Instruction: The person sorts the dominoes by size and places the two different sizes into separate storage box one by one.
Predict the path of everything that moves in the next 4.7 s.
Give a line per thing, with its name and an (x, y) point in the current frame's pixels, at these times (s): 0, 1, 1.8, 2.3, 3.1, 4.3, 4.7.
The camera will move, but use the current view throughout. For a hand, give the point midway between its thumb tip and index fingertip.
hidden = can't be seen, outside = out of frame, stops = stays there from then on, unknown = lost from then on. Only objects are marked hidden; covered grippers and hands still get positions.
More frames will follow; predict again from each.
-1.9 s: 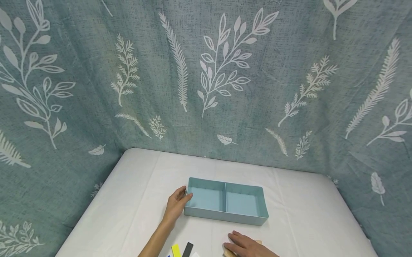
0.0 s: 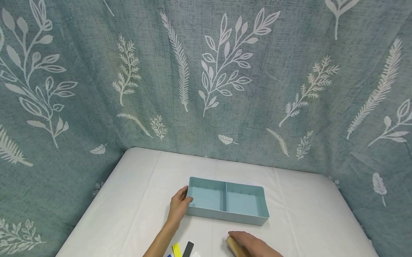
light wooden domino block: (236, 248) (241, 230) (245, 208) (242, 199) (235, 197) (230, 202) (229, 202)
right hand: (235, 242) (242, 222) (248, 203) (245, 196) (239, 194) (233, 198) (231, 199)

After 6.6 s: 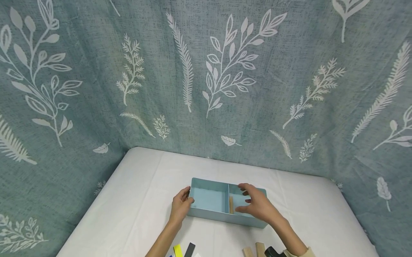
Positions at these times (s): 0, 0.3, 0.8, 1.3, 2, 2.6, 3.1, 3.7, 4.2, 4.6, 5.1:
light wooden domino block: (248, 253) (248, 253) (248, 253) (248, 253) (248, 253) (248, 253) (248, 253) (248, 253) (250, 249) (253, 246) (255, 240)
right hand: (240, 195) (244, 199) (250, 212) (256, 224) (252, 242) (249, 251) (249, 252) (248, 250) (250, 244) (252, 239) (254, 232)

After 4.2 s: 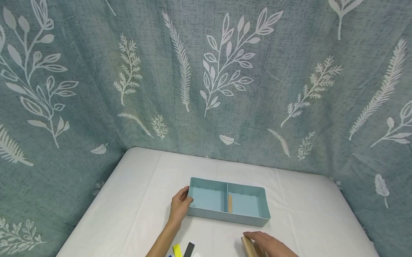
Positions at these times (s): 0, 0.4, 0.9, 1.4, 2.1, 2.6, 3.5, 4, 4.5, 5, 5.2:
light wooden domino block: (249, 248) (252, 244) (254, 238) (255, 225) (251, 208) (243, 199) (237, 201) (235, 203) stops
right hand: (249, 243) (251, 238) (253, 230) (256, 220) (253, 204) (245, 195) (240, 199) stops

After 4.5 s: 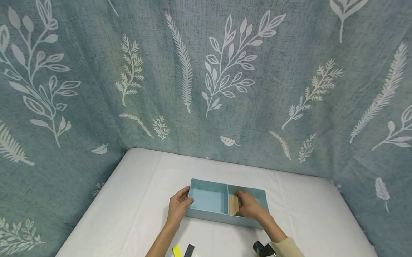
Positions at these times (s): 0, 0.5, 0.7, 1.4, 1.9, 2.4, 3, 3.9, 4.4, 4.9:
right hand: (239, 201) (239, 202) (239, 202) (243, 198) (255, 206) (265, 224) (265, 242) (262, 251) stops

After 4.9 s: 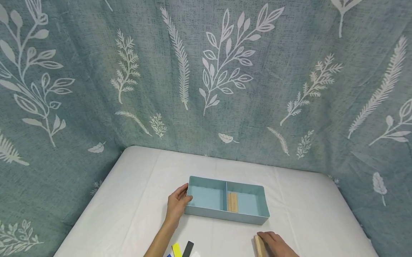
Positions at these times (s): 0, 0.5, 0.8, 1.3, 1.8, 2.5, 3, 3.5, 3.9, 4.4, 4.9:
light wooden domino block: (260, 246) (262, 244) (262, 239) (260, 226) (252, 210) (247, 196) (243, 198) (241, 202) stops
right hand: (259, 245) (261, 236) (262, 232) (261, 221) (255, 205) (249, 194) (245, 195) (245, 199) stops

